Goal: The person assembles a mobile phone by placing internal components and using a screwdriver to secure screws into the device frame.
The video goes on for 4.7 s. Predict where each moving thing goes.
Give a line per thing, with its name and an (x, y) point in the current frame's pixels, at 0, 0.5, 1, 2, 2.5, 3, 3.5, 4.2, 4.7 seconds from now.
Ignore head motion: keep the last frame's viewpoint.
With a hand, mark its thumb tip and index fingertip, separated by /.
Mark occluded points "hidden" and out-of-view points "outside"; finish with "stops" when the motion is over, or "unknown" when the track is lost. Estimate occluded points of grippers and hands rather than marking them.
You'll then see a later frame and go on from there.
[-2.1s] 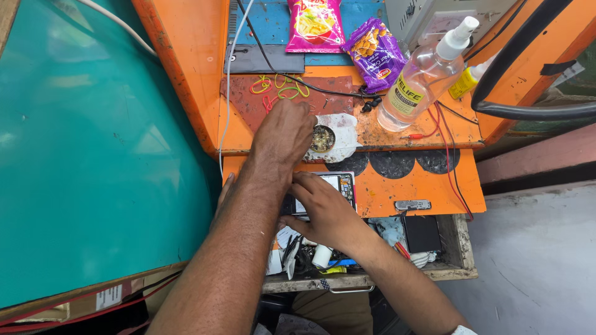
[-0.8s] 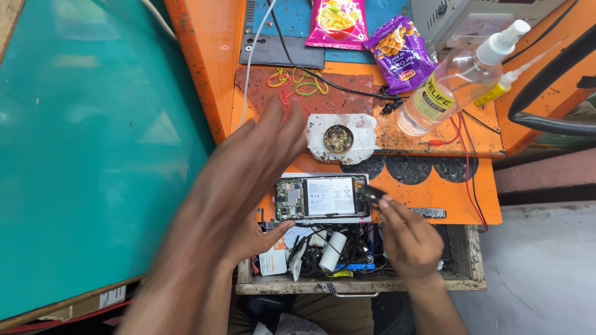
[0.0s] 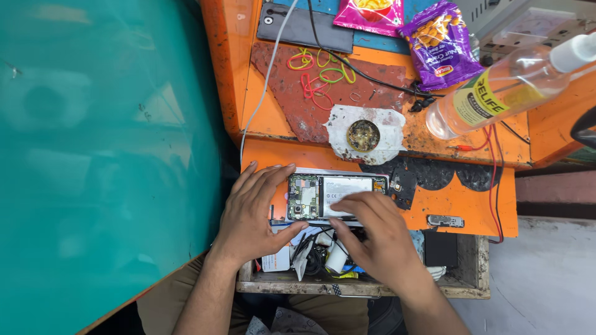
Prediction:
opened smartphone: (337, 195) (338, 198) (339, 200) (331, 206) (329, 206) (335, 201) (342, 199) stops
phone motherboard: (304, 196) (299, 205) (298, 206) (299, 208) (299, 208) (306, 200) (314, 202) (325, 204) (307, 201)
left hand: (305, 225)/(290, 167) (307, 228)/(286, 166) (307, 227)/(287, 168) (310, 228)/(280, 163) (309, 229)/(279, 162) (308, 226)/(281, 174) (304, 227)/(284, 175) (306, 230)/(283, 178) (304, 224)/(302, 188)
right hand: (335, 221)/(340, 208) (302, 206)/(299, 196) (301, 205)/(296, 193) (303, 202)/(290, 189) (309, 207)/(298, 191) (305, 231)/(300, 181) (321, 227)/(323, 178) (333, 227)/(339, 178) (310, 222)/(313, 174)

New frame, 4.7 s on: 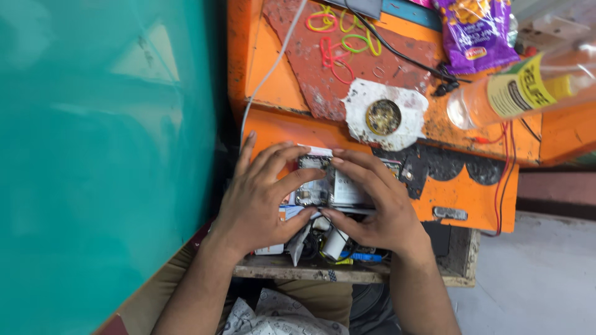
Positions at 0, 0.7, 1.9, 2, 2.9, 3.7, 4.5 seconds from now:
flat black slab: (438, 240) (438, 240) (438, 240) (438, 240) (451, 269) (434, 262) (435, 271)
white cylinder: (335, 243) (335, 243) (335, 243) (335, 243) (335, 243) (360, 298) outside
white and orange QR card: (277, 247) (277, 247) (277, 247) (277, 247) (277, 247) (277, 247) (285, 319)
left hand: (314, 212)/(317, 174) (297, 254)/(282, 232) outside/(284, 324) outside/(285, 321) (322, 330)/(322, 313) (339, 291)/(343, 274) outside/(351, 291)
right hand: (323, 211)/(334, 160) (441, 303)/(454, 299) outside/(389, 329) outside/(388, 329) (442, 296)/(463, 267) (418, 295)/(450, 265) (280, 303)/(262, 262)

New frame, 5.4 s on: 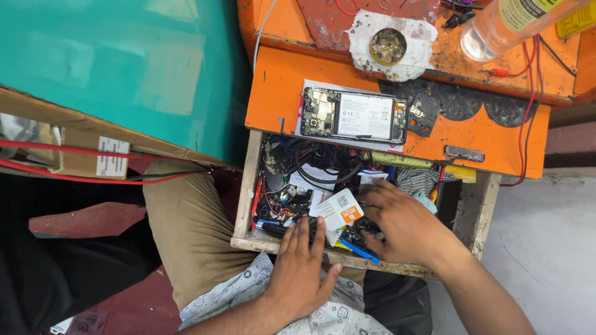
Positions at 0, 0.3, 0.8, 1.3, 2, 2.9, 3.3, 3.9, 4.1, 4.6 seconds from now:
white and orange QR card: (339, 209) (399, 324) stops
tangled bundle of cables: (326, 165) (326, 165) (334, 168) (336, 172) (337, 184) stops
left hand: (338, 266)/(316, 218) (348, 280)/(338, 243) (324, 306)/(333, 267) (307, 251)/(298, 211) (297, 251)/(288, 210) (266, 110)/(280, 109) (244, 195)/(238, 176) (250, 219)/(242, 195) (244, 230)/(238, 208) (244, 236)/(236, 217)
right hand: (370, 241)/(359, 214) (313, 240)/(300, 217) (313, 223)/(299, 205) (324, 224)/(314, 211) (331, 252)/(332, 234) (497, 151)/(481, 146) (447, 224)/(457, 206) (370, 273)/(382, 259) (369, 287)/(379, 273) (361, 300)/(374, 285)

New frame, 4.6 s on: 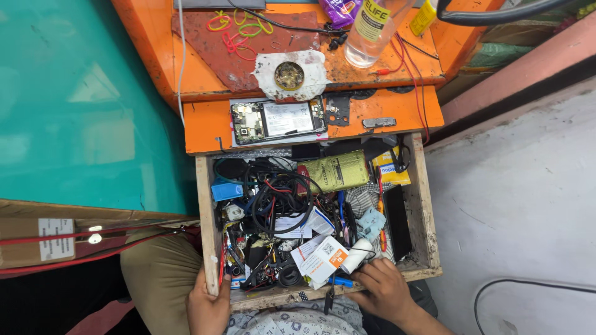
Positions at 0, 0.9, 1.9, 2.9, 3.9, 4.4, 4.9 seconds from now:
black dotted tape roll: hidden hidden hidden hidden (294, 235) (301, 240) (304, 245)
yellow and red box: (333, 173) (337, 211) (305, 178) stops
tangled bundle of cables: (277, 203) (279, 232) (280, 247) (275, 236) (253, 214) stops
left hand: (227, 276)/(215, 260) (278, 247)/(268, 223) (279, 282)/(274, 256) (274, 243)/(263, 220) (297, 255)/(280, 235) (290, 254)/(284, 241) (289, 258)/(284, 247)
right hand: (348, 295)/(354, 275) (291, 255)/(310, 207) (233, 230)/(224, 200) (241, 203)/(243, 195) (302, 254)/(301, 243) (308, 261)/(306, 247) (310, 264)/(305, 250)

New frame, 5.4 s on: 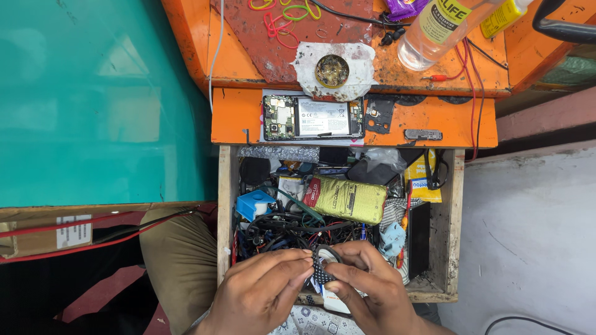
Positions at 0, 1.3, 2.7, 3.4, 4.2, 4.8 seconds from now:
wooden drawer: (339, 223) (339, 223) (339, 223) (339, 223) (339, 223) (334, 204)
black dotted tape roll: (326, 265) (324, 268) hidden hidden (253, 162) hidden
white and orange QR card: (335, 298) (335, 298) (335, 298) (335, 298) (351, 290) hidden
left hand: (305, 276)/(305, 263) (307, 271)/(299, 263) outside/(289, 325) (281, 334)/(270, 315) (256, 209)/(256, 193) (180, 248)/(204, 239)
right hand: (328, 286)/(325, 268) (328, 285)/(327, 269) (359, 299)/(350, 287) (372, 283)/(350, 264) (377, 290)/(398, 261) (372, 271)/(399, 257)

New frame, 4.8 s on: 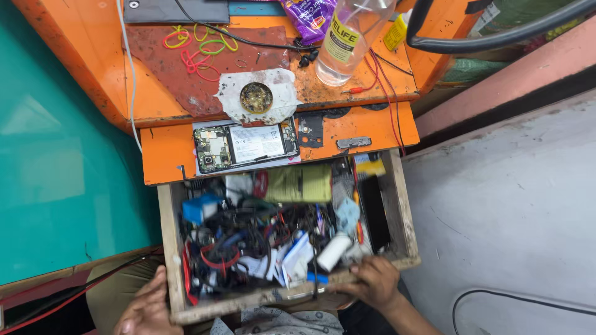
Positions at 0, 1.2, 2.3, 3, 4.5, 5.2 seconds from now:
opened smartphone: (246, 145) (246, 145) (243, 162) (241, 153) stops
phone motherboard: (212, 150) (212, 150) (225, 177) (226, 169) (228, 163) (232, 160)
wooden drawer: (287, 234) (287, 212) stops
left hand: (132, 317)/(159, 299) (227, 193)/(193, 165) (240, 203)/(239, 171) (255, 184)/(245, 162) (251, 178)/(241, 157) (254, 180)/(245, 157)
right hand: (338, 289)/(359, 270) (230, 193)/(243, 162) (264, 192)/(272, 158) (279, 172)/(285, 158) (260, 161)/(272, 155) (255, 165)/(258, 153)

